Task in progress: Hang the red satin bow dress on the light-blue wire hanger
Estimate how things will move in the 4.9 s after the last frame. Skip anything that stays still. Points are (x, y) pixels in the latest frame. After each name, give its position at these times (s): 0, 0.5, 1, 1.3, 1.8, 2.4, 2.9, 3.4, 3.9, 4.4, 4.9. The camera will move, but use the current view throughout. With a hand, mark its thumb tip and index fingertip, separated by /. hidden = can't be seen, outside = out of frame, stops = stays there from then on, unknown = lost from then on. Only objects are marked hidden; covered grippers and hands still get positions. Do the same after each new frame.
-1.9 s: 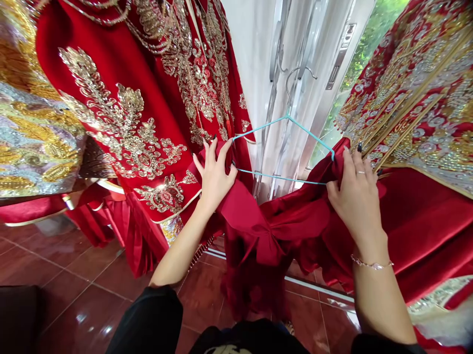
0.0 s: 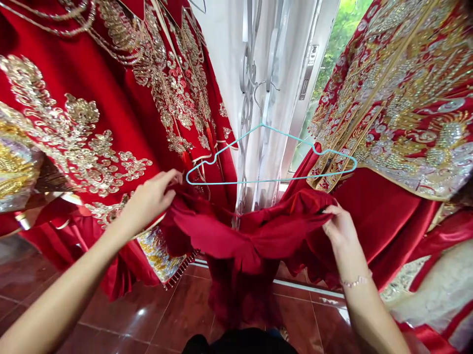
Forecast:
red satin bow dress: (248, 248) (244, 264) (251, 274) (253, 273) (251, 280) (251, 282) (250, 284) (250, 283) (250, 283) (250, 278) (249, 284)
left hand: (172, 190)/(184, 180) (174, 227)/(179, 228) (206, 228)/(213, 231) (212, 235)/(217, 236) (222, 245)/(221, 240) (227, 249)/(224, 242) (224, 253)/(222, 239) (227, 255)/(220, 242) (214, 248)/(215, 248) (204, 239)/(202, 241) (214, 256)/(217, 246)
right hand: (324, 199)/(328, 195) (309, 223)/(313, 216) unknown

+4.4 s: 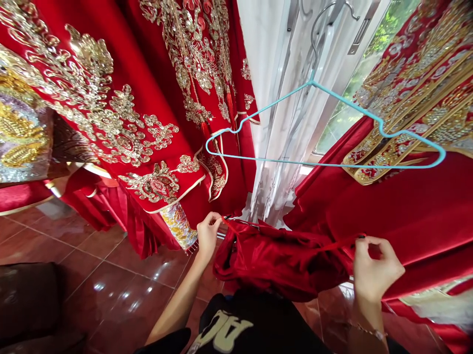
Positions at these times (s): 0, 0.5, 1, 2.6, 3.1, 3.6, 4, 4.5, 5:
red satin bow dress: (272, 262) (267, 265) (272, 264) (285, 233) (275, 236) (263, 235) (261, 238) (273, 238) (274, 235)
left hand: (223, 218)/(221, 220) (233, 235)/(236, 225) (232, 229)/(234, 214) (192, 148)/(190, 135) (198, 142)/(199, 135) (214, 130)/(210, 134) (224, 125)/(228, 128) (183, 124)/(185, 130) (208, 251)/(196, 250)
right hand: (363, 239)/(361, 242) (339, 235)/(335, 240) (349, 236)/(350, 243) (418, 141)/(420, 127) (387, 129)/(382, 108) unknown

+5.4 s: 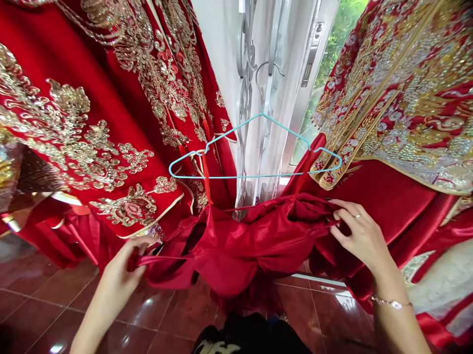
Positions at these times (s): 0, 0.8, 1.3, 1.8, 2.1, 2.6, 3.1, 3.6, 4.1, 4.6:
red satin bow dress: (248, 250) (242, 252) (241, 251) (242, 248) (241, 247) (244, 238) (240, 233) (244, 230) (251, 227) (256, 226)
left hand: (150, 253)/(153, 243) (153, 245)/(139, 244) (160, 241)/(147, 243) (159, 239)/(150, 242) (158, 237)/(147, 238) (175, 207)/(148, 197) (182, 203)/(154, 194) (186, 193)/(162, 180) (183, 179)/(172, 172) (184, 176)/(174, 169)
right hand: (331, 220)/(332, 221) (319, 206)/(316, 203) (306, 216)/(308, 205) (319, 219)/(322, 206) (319, 224)/(323, 207) (329, 171)/(377, 130) (348, 160)/(412, 134) (329, 152)/(378, 110) (319, 143)/(358, 100) (316, 143)/(308, 121)

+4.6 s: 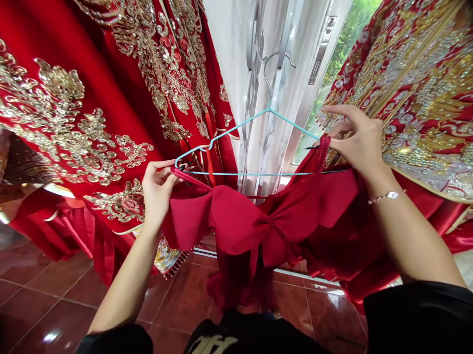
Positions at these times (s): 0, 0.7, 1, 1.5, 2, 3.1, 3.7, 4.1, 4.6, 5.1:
red satin bow dress: (259, 228) (238, 234) (240, 240) (255, 238) (252, 224) (246, 236) (251, 236) (253, 230) (250, 221) (250, 232)
left hand: (184, 173)/(174, 165) (180, 135)/(142, 83) (198, 146)/(195, 112) (172, 190)/(179, 190) unknown
right hand: (322, 144)/(315, 121) (324, 163)/(323, 172) (324, 165)/(324, 174) (380, 169)/(365, 161) (368, 120)/(337, 118) (300, 149)/(291, 135) (309, 168)/(312, 138) (318, 160)/(313, 150) (326, 150)/(336, 153) (313, 171)/(308, 156)

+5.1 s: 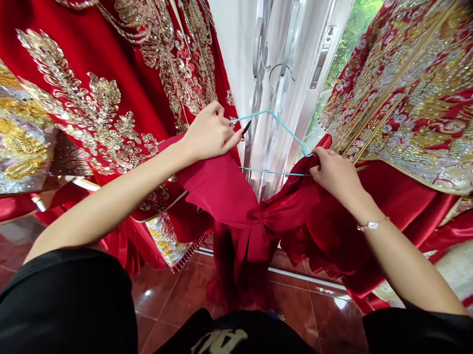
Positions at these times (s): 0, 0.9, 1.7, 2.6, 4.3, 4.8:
red satin bow dress: (255, 222) (256, 212) (240, 231) (248, 256) (244, 269) (246, 267)
light-blue wire hanger: (268, 142) (263, 139) (272, 141) (289, 135) (274, 141) (274, 141)
left hand: (243, 131)/(226, 147) (218, 128)/(195, 136) (183, 108)/(181, 141) (239, 175)/(238, 172) (184, 250)/(185, 249) (168, 239)/(170, 223)
right hand: (314, 167)/(310, 154) (339, 169)/(338, 165) (315, 207)/(315, 210) (310, 233)/(309, 233) (308, 245)/(302, 235) (341, 233)/(343, 217)

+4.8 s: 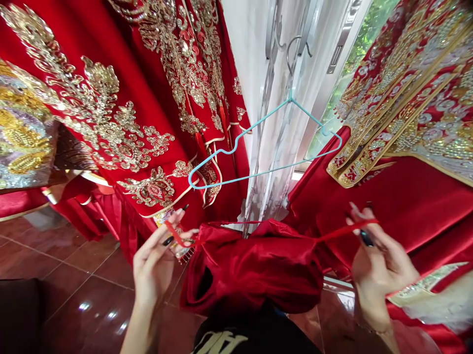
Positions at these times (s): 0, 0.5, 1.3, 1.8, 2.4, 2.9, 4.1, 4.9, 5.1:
red satin bow dress: (254, 270) (264, 259) (264, 228) (265, 230) (265, 231) (262, 236) (261, 235) (274, 221) (274, 223)
left hand: (173, 237)/(174, 220) (186, 224)/(177, 197) (209, 158)/(213, 137) (231, 154)/(235, 144) (202, 165)/(204, 138) (216, 232)/(213, 239) (189, 178)/(182, 173) (235, 143)/(228, 113) (233, 146)/(230, 120)
right hand: (360, 238)/(364, 220) (372, 185)/(375, 172) (374, 132)/(364, 126) (364, 133)/(349, 132) (350, 144)/(379, 120) unknown

